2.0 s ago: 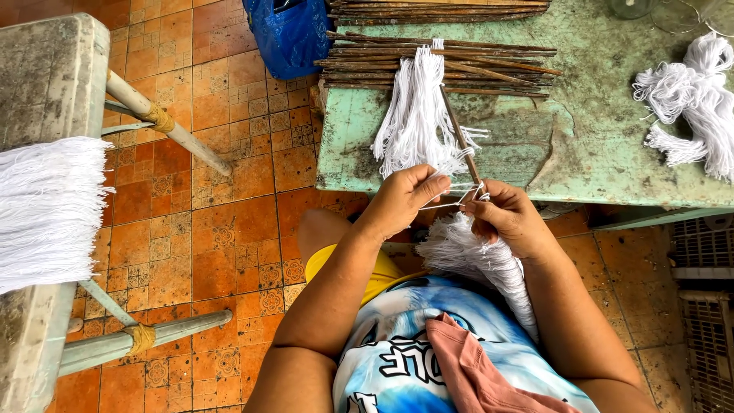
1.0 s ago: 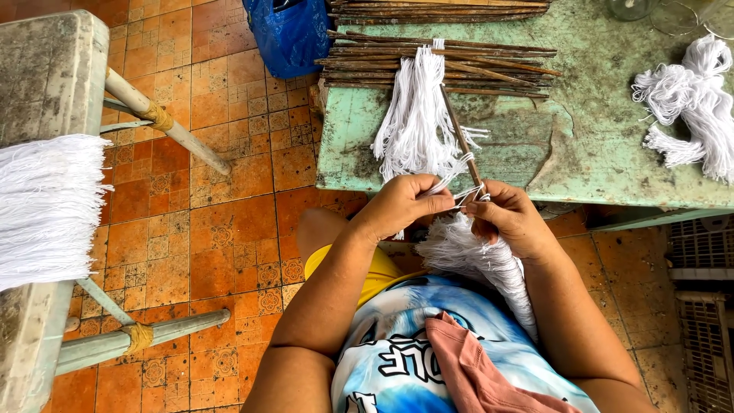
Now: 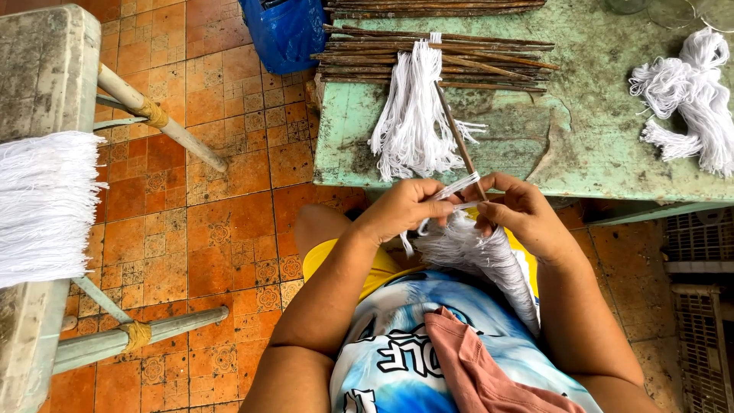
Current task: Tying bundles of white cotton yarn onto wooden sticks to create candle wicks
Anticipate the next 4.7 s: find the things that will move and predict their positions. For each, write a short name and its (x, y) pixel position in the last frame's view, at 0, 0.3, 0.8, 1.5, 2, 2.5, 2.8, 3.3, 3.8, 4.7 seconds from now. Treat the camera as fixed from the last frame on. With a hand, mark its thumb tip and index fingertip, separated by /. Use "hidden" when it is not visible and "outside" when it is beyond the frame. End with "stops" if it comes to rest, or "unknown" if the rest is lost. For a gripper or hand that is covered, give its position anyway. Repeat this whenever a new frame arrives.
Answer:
wooden stick loaded with white yarn: (489, 241) (484, 241) (485, 241) (486, 242) (485, 242) (484, 242) (482, 241) (467, 249) (466, 238) (443, 246)
small bundle of white yarn: (450, 190) (444, 190) (448, 179) (455, 173) (450, 181) (447, 188) (426, 171) (430, 211) (393, 208) hidden
left hand: (454, 208)/(456, 205) (446, 201)/(442, 211) (449, 190)/(450, 197) (451, 174)/(452, 189) (447, 195)/(446, 199) (442, 202)/(439, 203) (419, 172)/(421, 177) (448, 184)/(462, 177) (386, 153)/(404, 171) (436, 169)/(445, 191)
right hand: (479, 209)/(469, 197) (459, 208)/(461, 199) (461, 211)/(467, 185) (463, 216)/(467, 179) (465, 212)/(470, 179) (463, 208)/(468, 177) (474, 191)/(471, 187) (442, 205)/(440, 200) (563, 237)/(553, 211) (431, 239)/(451, 172)

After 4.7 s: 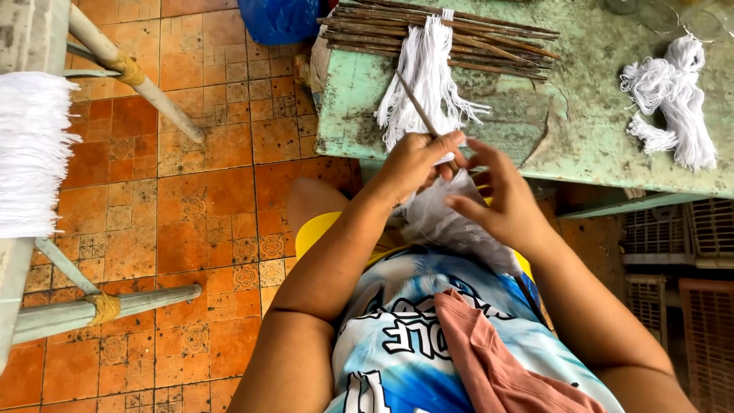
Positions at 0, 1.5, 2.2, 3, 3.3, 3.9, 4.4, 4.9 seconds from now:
small bundle of white yarn: hidden (423, 143) (414, 137) (420, 146) (426, 147) (437, 154) (434, 153) (436, 160)
left hand: (460, 133)/(463, 158) (423, 149)/(426, 156) (414, 145)/(413, 149) (425, 156)/(422, 158) (430, 161)/(429, 166) (465, 184)/(453, 173) (440, 169)/(438, 164) (450, 172)/(445, 176)
right hand: (446, 205)/(470, 140) (458, 174)/(457, 170) (461, 178)/(459, 163) (464, 177)/(455, 166) (466, 177)/(457, 167) (452, 172)/(456, 175) (451, 172)/(453, 177) (470, 166)/(456, 169)

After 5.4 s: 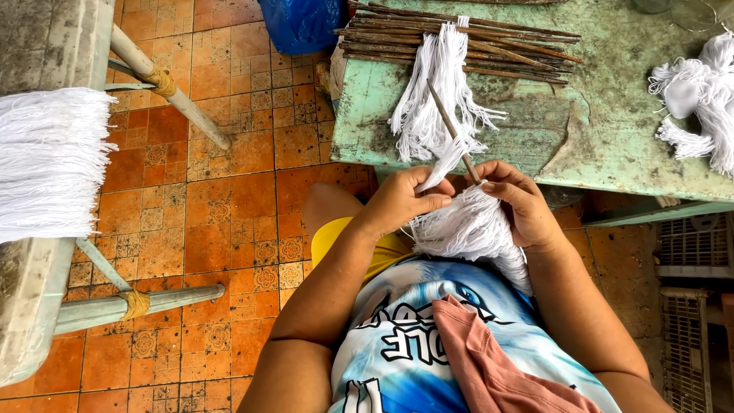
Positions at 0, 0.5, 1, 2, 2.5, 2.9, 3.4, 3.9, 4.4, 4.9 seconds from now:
wooden stick loaded with white yarn: (477, 220) (478, 220) (479, 224) (481, 227) (479, 228) (484, 223) (476, 230) (484, 230) (518, 204) (498, 187)
small bundle of white yarn: (443, 165) (444, 165) (455, 173) (450, 170) (445, 166) (437, 154) (404, 175) (445, 165) (438, 134) (441, 128)
left hand: (453, 202)/(450, 189) (452, 192)/(444, 189) (465, 205)/(456, 196) (446, 188)/(440, 190) (451, 180)/(448, 182) (413, 164)/(421, 177) (381, 192)/(369, 168) (447, 117)/(473, 121) (383, 130)/(383, 137) (436, 6)/outside
right hand: (483, 192)/(472, 179) (481, 193)/(471, 179) (477, 197)/(465, 180) (471, 195)/(472, 171) (471, 198)/(469, 166) (487, 174)/(472, 184) (461, 183)/(454, 192) (444, 169)/(443, 176) (522, 129)/(496, 95) (492, 138)/(470, 118)

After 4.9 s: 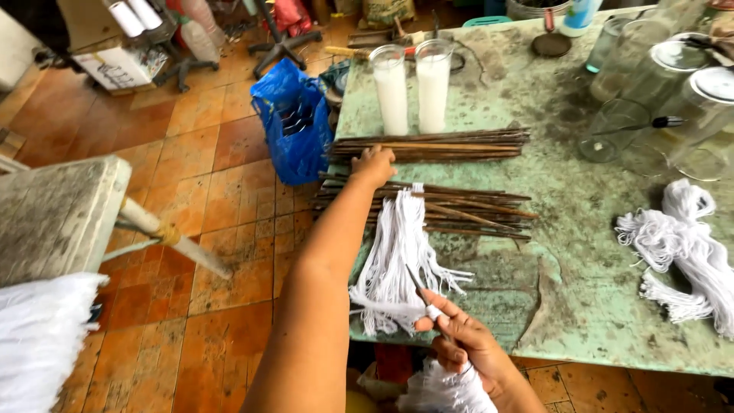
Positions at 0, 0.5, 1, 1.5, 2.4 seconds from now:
wooden stick loaded with white yarn: (456, 379) (460, 386) outside outside outside
small bundle of white yarn: (392, 309) (395, 311) (401, 347) (393, 364) (300, 344)
bare wooden stick: hidden (386, 148) (219, 237) (213, 275) (304, 247)
left hand: (395, 169)/(393, 161) (393, 150)/(392, 147) (200, 201)/(183, 234) (184, 229)/(164, 264) (263, 296)/(253, 252)
right hand: (443, 322)/(423, 293) (449, 315)/(433, 284) (444, 367)/(398, 337) (433, 370)/(391, 357) (487, 353)/(430, 325)

